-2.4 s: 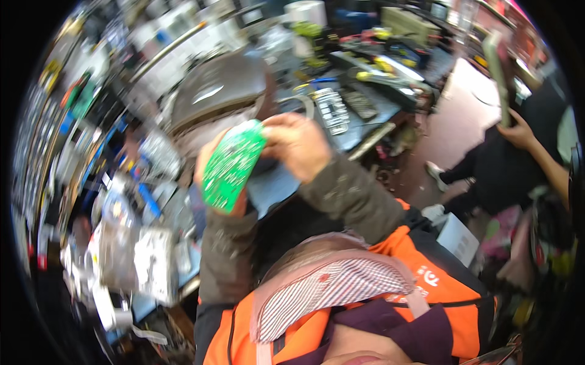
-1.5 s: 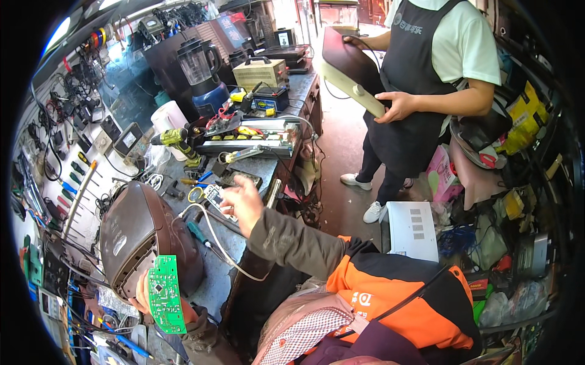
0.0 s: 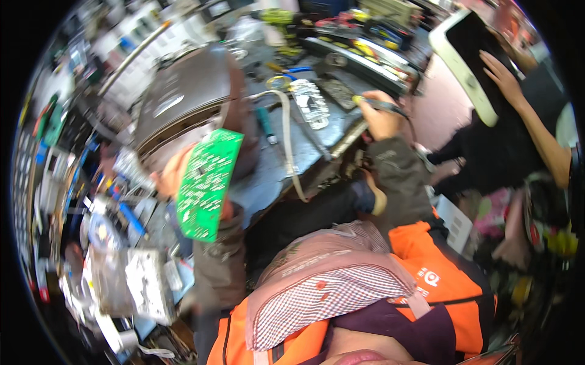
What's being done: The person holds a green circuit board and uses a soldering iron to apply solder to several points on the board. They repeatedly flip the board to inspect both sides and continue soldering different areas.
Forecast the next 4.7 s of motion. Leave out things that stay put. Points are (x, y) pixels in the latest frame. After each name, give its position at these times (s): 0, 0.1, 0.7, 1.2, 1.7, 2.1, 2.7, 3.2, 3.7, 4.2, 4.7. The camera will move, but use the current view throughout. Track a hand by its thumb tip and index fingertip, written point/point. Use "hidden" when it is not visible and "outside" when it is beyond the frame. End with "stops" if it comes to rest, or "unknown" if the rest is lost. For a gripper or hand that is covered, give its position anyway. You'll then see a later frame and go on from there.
green circuit board: (207, 184) (215, 182) (222, 178) stops
soldering iron with clear handle and yellow collar: (375, 103) (380, 100) (285, 114) (282, 122) (288, 137) (287, 139) (288, 142) (289, 141) (271, 84) (261, 83) (263, 78)
left hand: (202, 159)/(198, 147) (209, 156)/(200, 146) (215, 155)/(202, 146) (219, 154)/(206, 145) (219, 155)/(205, 143) (220, 156)/(206, 144) (221, 156)/(206, 144) (216, 155)/(204, 144) stops
right hand: (361, 100)/(366, 96) (364, 97)/(368, 89) (289, 109)/(286, 103) (288, 118)/(289, 109) (294, 132)/(292, 123) (295, 134)/(293, 128) (296, 141)/(294, 132) (296, 137)/(292, 128) (269, 73)/(265, 77) (259, 70)/(263, 72) (261, 66)/(266, 69)

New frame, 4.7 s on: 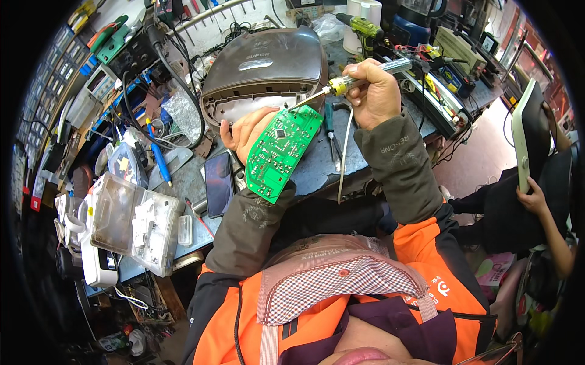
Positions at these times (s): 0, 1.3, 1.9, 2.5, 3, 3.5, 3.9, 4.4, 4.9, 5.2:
green circuit board: (281, 152) (280, 154) (282, 156) (281, 156) (280, 156) (270, 153) (266, 150) stops
soldering iron with clear handle and yellow collar: (356, 78) (352, 80) (353, 81) (354, 79) (364, 84) (399, 138) (400, 163) (401, 175) (392, 183) (390, 178)
left hand: (288, 125)/(277, 113) (289, 126)/(280, 113) (292, 128)/(282, 115) (292, 129)/(281, 114) (284, 135)/(275, 124) (222, 163)/(222, 150) (215, 185)/(209, 172) (158, 210)/(152, 199) (189, 213)/(184, 204) (96, 242)/(87, 249)
right hand: (354, 67)/(358, 71) (350, 69)/(354, 73) (351, 70)/(356, 75) (351, 69)/(352, 70) (362, 74)/(363, 76) (409, 128)/(406, 130) (410, 154)/(408, 155) (413, 168)/(411, 167) (403, 175)/(402, 174) (400, 169)/(396, 169)

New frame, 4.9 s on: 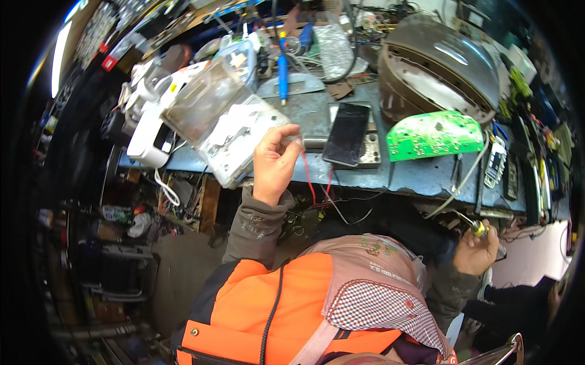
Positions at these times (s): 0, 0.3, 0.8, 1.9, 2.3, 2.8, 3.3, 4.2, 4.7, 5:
green circuit board: (434, 135) (434, 135) (434, 135) (434, 135) (434, 135) (434, 135) (434, 135) (444, 143) stops
soldering iron with clear handle and yellow collar: (482, 232) (481, 226) (479, 230) (498, 231) (552, 204) (538, 169) stops
left hand: (299, 141)/(298, 129) (166, 118)/(150, 120) (235, 130)/(230, 117) (233, 123)/(233, 120) (242, 129)/(242, 127) (241, 135)/(242, 132) (292, 81)/(303, 79) (297, 144)/(304, 139) (300, 153)/(300, 146) (315, 161)/(314, 158)
right hand: (492, 231)/(491, 229) (491, 224)/(489, 221) (490, 228)/(488, 227) (501, 226)/(501, 226) (552, 187)/(552, 192) (531, 167)/(532, 171) (445, 155)/(461, 148) (452, 174)/(461, 163) (411, 174)/(412, 164) (409, 174)/(409, 164)

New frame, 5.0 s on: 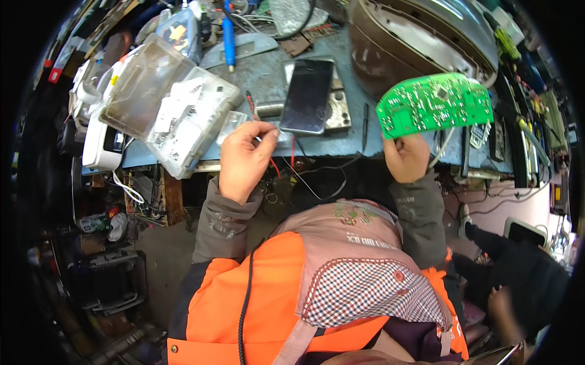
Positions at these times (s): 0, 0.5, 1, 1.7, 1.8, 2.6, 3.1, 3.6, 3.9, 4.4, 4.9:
green circuit board: (434, 105) (432, 100) (432, 100) (432, 100) (432, 100) (446, 109) stops
soldering iron with clear handle and yellow collar: (532, 139) (532, 139) (532, 139) (521, 184) (516, 177) (522, 207) (471, 187) (467, 181) stops
black test probe: (365, 126) (372, 142) (325, 106) (408, 63) (409, 60) (419, 73) (411, 78) (413, 81) (414, 82) (415, 82) (414, 95)
left hand: (273, 131)/(272, 127) (343, 152)/(363, 133) (341, 115)/(353, 82) (428, 65)/(424, 51) (425, 62)/(422, 53) (443, 78)/(439, 74) (434, 82)/(432, 73) (436, 84)/(433, 75) (438, 85)/(436, 76) (439, 87)/(437, 78) (434, 96)/(432, 81)
right hand: (386, 134)/(385, 123) (366, 170)/(364, 161) (503, 154)/(508, 151) (522, 168)/(523, 170) (514, 162)/(515, 164) (515, 204)/(526, 202) (455, 183)/(475, 184) (454, 178)/(468, 181) (451, 181)/(474, 178) (448, 182)/(470, 179) (447, 184)/(469, 181)

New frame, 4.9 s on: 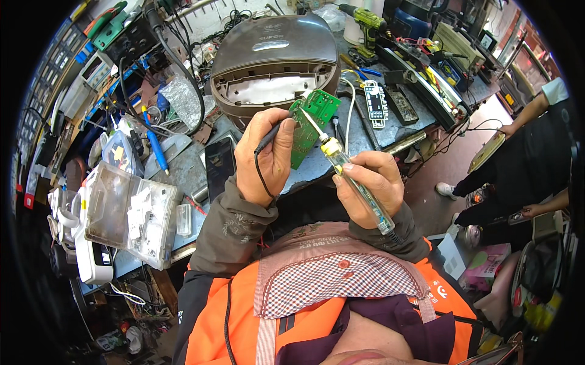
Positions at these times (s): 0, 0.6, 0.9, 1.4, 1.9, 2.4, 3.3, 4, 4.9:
soldering iron with clear handle and yellow collar: (347, 170) (352, 173) (350, 169) (348, 167) (350, 167) (352, 166) (447, 126) (422, 81) (424, 80)
black test probe: (271, 136) (278, 138) (271, 134) (272, 133) (272, 132) (280, 131) (270, 195) (282, 179) (282, 179)
right hand: (339, 179)/(346, 166) (343, 180)/(351, 170) (341, 177)/(349, 165) (341, 176)/(347, 163) (340, 177)/(348, 163) (341, 177)/(348, 163) (434, 114)/(436, 114) (421, 81)/(420, 81) (348, 202)/(348, 198)

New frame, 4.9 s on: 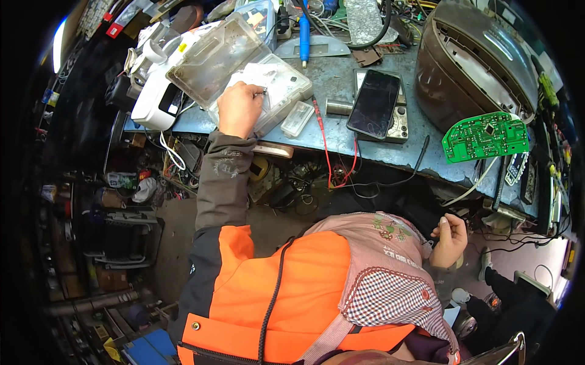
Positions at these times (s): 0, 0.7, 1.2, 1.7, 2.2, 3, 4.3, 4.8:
green circuit board: (485, 137) (485, 137) (485, 137) (485, 137) (501, 129) (467, 79) (473, 86) (473, 87)
tiny electronic component: (264, 91) hidden hidden (429, 178) (454, 184) (506, 112) (498, 99) (498, 99)
left hand: (259, 96)/(261, 91) (262, 96)/(263, 94) (358, 147)/(366, 140) (428, 165)/(443, 127) (485, 147)/(500, 120) (456, 55)/(474, 69) (459, 67)/(478, 77) (460, 68)/(480, 79)
right hand: (443, 219)/(445, 216) (438, 217)/(439, 214) (412, 197)/(407, 181) (437, 185)/(432, 178) (459, 192)/(459, 184) (513, 119)/(509, 107) (500, 107)/(504, 101) (501, 106)/(505, 103)

